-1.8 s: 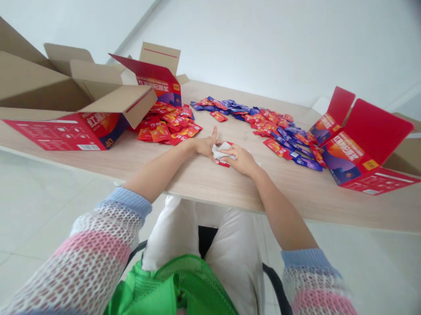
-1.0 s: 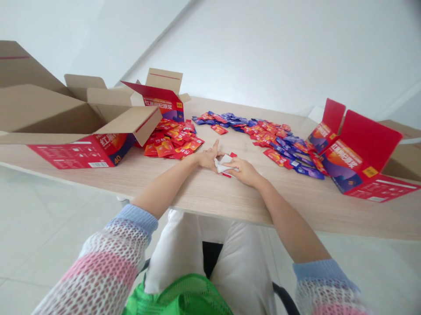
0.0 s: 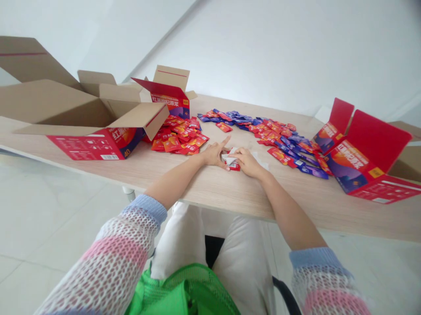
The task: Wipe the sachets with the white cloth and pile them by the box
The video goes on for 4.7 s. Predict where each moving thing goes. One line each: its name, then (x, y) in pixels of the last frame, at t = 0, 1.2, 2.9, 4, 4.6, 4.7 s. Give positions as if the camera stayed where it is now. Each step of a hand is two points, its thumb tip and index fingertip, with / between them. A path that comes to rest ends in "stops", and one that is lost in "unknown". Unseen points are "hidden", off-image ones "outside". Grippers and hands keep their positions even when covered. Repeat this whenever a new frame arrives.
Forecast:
white cloth: (232, 158) (236, 154) (246, 160) (231, 159) (246, 154) (243, 151)
red sachet: (233, 164) (230, 157) (230, 159) (229, 160) (226, 145) (228, 149)
left hand: (228, 169)/(229, 137) (226, 169)/(232, 148) (226, 169)/(226, 135) (228, 167)/(227, 139) (222, 140)/(226, 146) (220, 144)/(224, 143)
right hand: (236, 160)/(227, 157) (243, 158)/(234, 152) (250, 162)/(241, 162) (237, 161)/(228, 153) (250, 157)/(244, 152) (246, 153)/(241, 148)

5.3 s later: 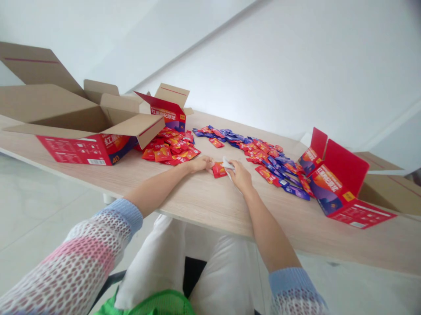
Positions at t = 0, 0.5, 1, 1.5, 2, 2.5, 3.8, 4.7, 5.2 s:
white cloth: (228, 166) (242, 170) (242, 169) (242, 171) (243, 170) (238, 170) (229, 168) (242, 167) (219, 173)
red sachet: (219, 170) (197, 144) hidden hidden hidden hidden hidden hidden hidden
red sachet: (216, 143) (216, 143) (216, 143) (216, 143) (216, 143) (216, 143) (221, 146) (220, 169) (220, 173)
left hand: (219, 165)/(217, 167) (189, 143)/(192, 141) (174, 140)/(166, 133) (180, 140)/(184, 142) (189, 144)/(193, 146) (207, 164)/(208, 166) (224, 152)/(223, 148) (220, 173)/(223, 165) unknown
right hand: (229, 170)/(230, 163) (242, 172)/(245, 169) (242, 172)/(245, 169) (243, 172)/(245, 170) (242, 172)/(245, 169) (240, 174)/(242, 170) (234, 171)/(234, 167) (243, 170)/(243, 166) (220, 179)/(219, 173)

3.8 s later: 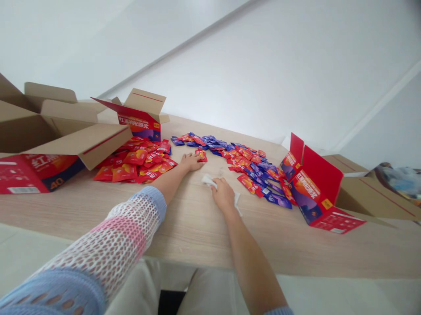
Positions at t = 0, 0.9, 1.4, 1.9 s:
white cloth: (209, 181) (222, 180) (196, 189) (199, 186)
red sachet: (201, 156) (199, 184) (198, 189) (197, 195)
left hand: (206, 163)/(204, 158) (199, 188)/(203, 178) unknown
right hand: (214, 185)/(215, 180) (224, 183)/(224, 178) (198, 197)/(197, 189) (202, 191)/(202, 185)

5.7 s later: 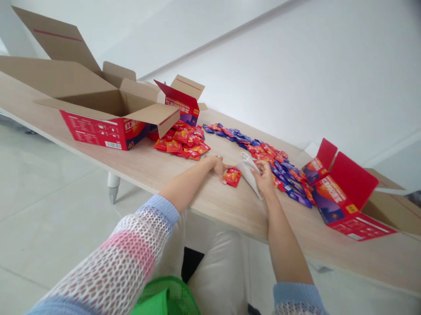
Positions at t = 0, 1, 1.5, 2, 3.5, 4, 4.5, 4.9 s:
white cloth: (249, 171) (233, 174) (236, 171) (237, 178) (232, 172) (232, 171) (239, 169) (239, 172)
right hand: (251, 170)/(254, 163) (231, 180)/(230, 173) (236, 174)/(236, 167) (238, 181)/(233, 182) (231, 175)/(232, 171) (233, 174)/(237, 170) (240, 167)/(237, 164) (238, 171)/(238, 169)

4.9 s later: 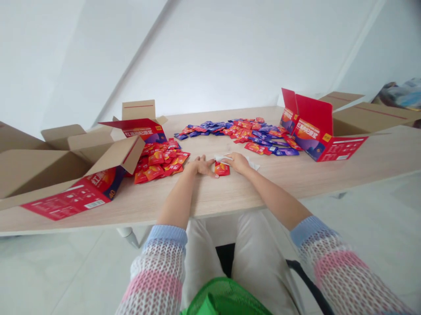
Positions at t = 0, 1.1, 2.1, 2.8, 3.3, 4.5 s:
white cloth: (224, 159) (220, 161) (218, 163) (229, 154) (218, 169) (222, 163)
right hand: (222, 160)/(222, 158) (218, 163)/(219, 159) (217, 167)/(216, 162) (227, 155)/(224, 153) (221, 175)/(216, 173) (222, 166)/(218, 164)

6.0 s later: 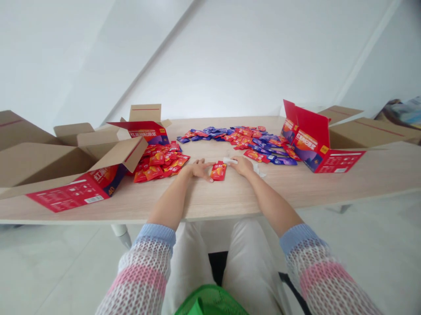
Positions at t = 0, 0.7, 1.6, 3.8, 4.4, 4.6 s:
white cloth: (230, 162) (224, 164) (217, 170) (221, 167) (232, 163) (226, 167)
right hand: (228, 163)/(230, 160) (222, 167)/(222, 163) (216, 173)/(214, 170) (218, 168)/(214, 163) (227, 158)/(225, 156) (221, 163)/(218, 162)

